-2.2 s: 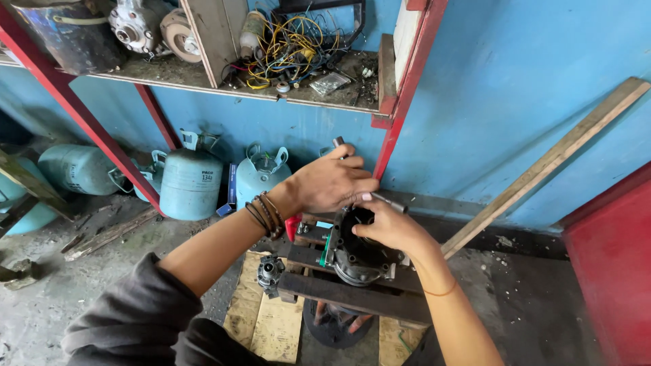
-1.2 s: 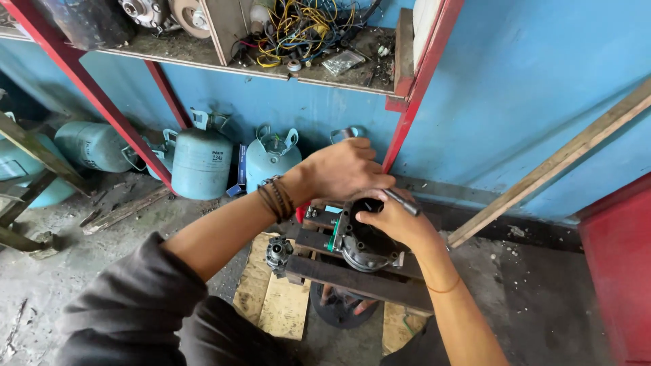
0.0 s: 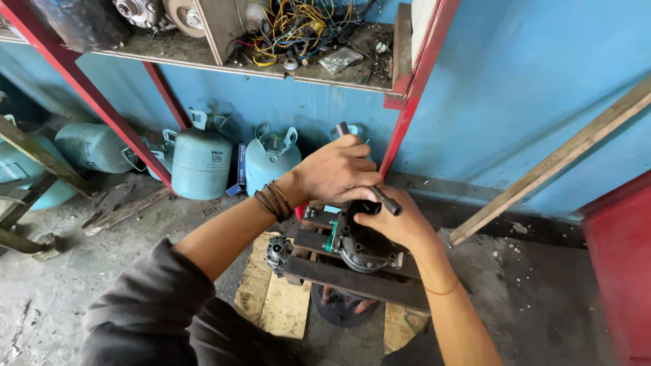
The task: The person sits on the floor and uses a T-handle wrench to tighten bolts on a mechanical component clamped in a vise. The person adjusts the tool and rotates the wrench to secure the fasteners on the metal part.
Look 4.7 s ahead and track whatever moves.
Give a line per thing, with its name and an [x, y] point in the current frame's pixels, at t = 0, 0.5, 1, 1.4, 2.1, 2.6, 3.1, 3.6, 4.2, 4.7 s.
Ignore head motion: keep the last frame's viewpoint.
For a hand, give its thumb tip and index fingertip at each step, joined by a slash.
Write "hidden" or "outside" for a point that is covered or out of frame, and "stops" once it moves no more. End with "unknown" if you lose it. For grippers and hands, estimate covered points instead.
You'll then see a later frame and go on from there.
Y-shaped metal socket wrench: [366, 177] [360, 172] [365, 176] [374, 167] [363, 151] [364, 157] [367, 159] [357, 163] [359, 158] [357, 163]
left hand: [376, 201]/[368, 183] [378, 196]/[364, 179] [386, 193]/[373, 176] [377, 172]/[374, 169] [356, 165]/[352, 161] [376, 171]/[366, 186] [351, 185]/[365, 187] [337, 186]/[350, 132] [343, 186]/[378, 172] [361, 180]/[363, 175]
right hand: [346, 217]/[359, 205] [337, 234]/[350, 197] [347, 235]/[356, 205] [353, 224]/[361, 193] [358, 202]/[374, 163] [362, 137]/[379, 157] [359, 151]/[367, 163] [339, 146]/[353, 168] [363, 147]/[353, 143] [359, 208]/[361, 198]

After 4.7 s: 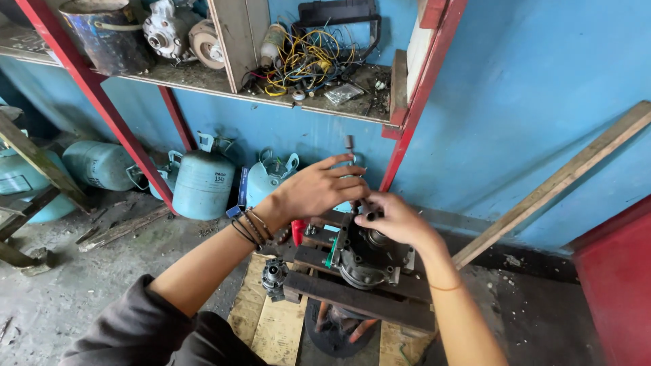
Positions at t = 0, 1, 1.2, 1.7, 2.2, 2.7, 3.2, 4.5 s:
Y-shaped metal socket wrench: [355, 181] [365, 178] [369, 179] [366, 180] [352, 177] [361, 183] stops
left hand: [358, 194]/[360, 190] [364, 172]/[355, 131] [363, 189]/[379, 184] [367, 187]/[360, 169] [357, 177]/[347, 178] [363, 187]/[360, 183] [358, 169]/[364, 165] [368, 184]/[348, 186]
right hand: [356, 222]/[358, 213] [346, 216]/[358, 212] [345, 217]/[357, 210] [348, 219]/[355, 217] [350, 216]/[355, 210] [347, 215]/[354, 210] [349, 217]/[360, 218] [345, 205]/[359, 219]

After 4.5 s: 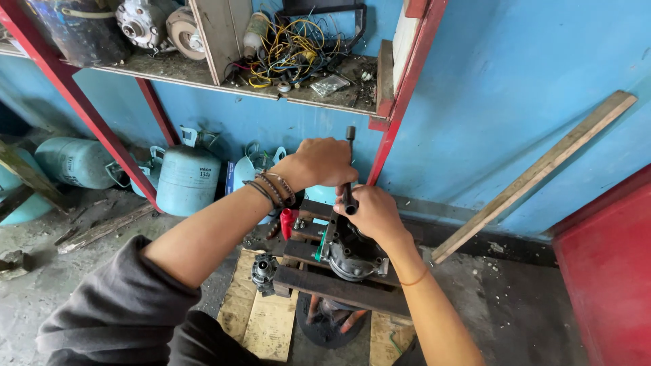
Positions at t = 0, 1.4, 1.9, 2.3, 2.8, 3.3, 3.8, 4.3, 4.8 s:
left hand: [355, 178]/[335, 181] [353, 162]/[358, 108] [329, 171]/[330, 151] [349, 186]/[359, 185] [341, 187]/[347, 167] [353, 180]/[336, 195] [349, 173]/[366, 156] [359, 178]/[341, 171] [346, 184]/[365, 170]

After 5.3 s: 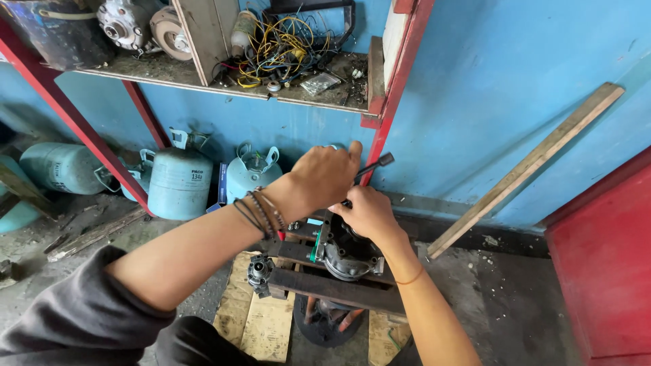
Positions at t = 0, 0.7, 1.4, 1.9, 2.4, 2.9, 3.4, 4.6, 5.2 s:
Y-shaped metal socket wrench: [351, 177] [350, 175] [340, 171] [343, 177] [344, 181] [346, 172] [349, 171] [346, 175] [336, 171]
left hand: [346, 178]/[346, 154] [341, 171]/[357, 158] [336, 170]/[342, 157] [343, 165]/[339, 155] [336, 171]/[320, 165] [350, 185]/[334, 189] [343, 177]/[359, 163] [344, 186]/[362, 171] [340, 161]/[349, 155]
right hand: [335, 204]/[352, 214] [336, 205]/[345, 203] [331, 208]/[338, 203] [331, 208]/[333, 206] [332, 208]/[332, 204] [330, 210]/[349, 211] [335, 208]/[346, 204] [337, 212]/[347, 209] [330, 211]/[334, 204]

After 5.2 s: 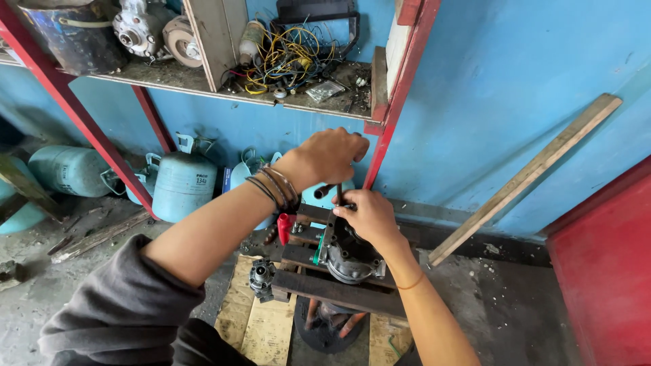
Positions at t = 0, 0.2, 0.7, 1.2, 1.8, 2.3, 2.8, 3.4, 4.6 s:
Y-shaped metal socket wrench: [340, 175] [340, 174] [349, 178] [349, 178] [352, 182] [342, 174] [349, 178] [341, 175] [347, 176]
left hand: [345, 166]/[353, 160] [346, 173]/[348, 172] [340, 175]/[335, 161] [354, 184]/[336, 194] [353, 199]/[353, 185] [351, 177]/[334, 166] [350, 191]/[363, 180] [349, 168]/[337, 169] [350, 175]/[342, 162]
right hand: [334, 214]/[338, 207] [335, 213]/[339, 204] [337, 210]/[339, 204] [330, 212]/[346, 210] [337, 200]/[349, 205] [336, 203]/[341, 201] [342, 199]/[352, 210] [337, 208]/[341, 207] [334, 215]/[340, 206]

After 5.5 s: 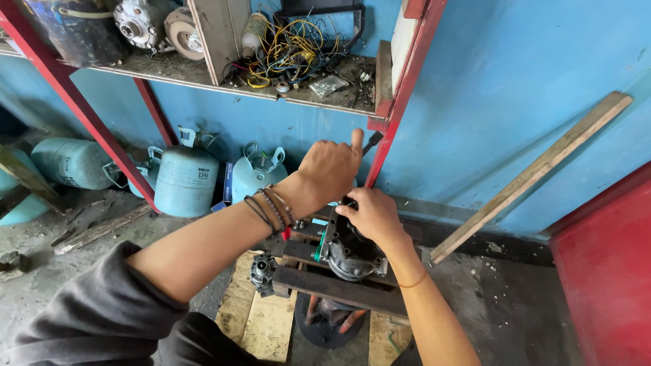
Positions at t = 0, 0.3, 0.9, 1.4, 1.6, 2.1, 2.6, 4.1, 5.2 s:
Y-shaped metal socket wrench: [351, 168] [344, 174] [356, 184] [347, 173] [350, 174] [352, 184] [352, 171] [280, 190] [215, 288]
left hand: [349, 168]/[353, 129] [352, 171]/[343, 181] [360, 200]/[395, 181] [346, 167]/[339, 160] [359, 170]/[354, 182] [358, 180]/[362, 135] [351, 170]/[351, 152] [270, 173]/[274, 174] [198, 289]/[200, 286]
right hand: [338, 208]/[347, 199] [340, 209]/[351, 203] [337, 211]/[349, 210] [335, 215]/[344, 205] [336, 214]/[350, 204] [338, 216]/[341, 208] [340, 216]/[352, 209] [342, 204]/[337, 200] [299, 206]/[295, 201]

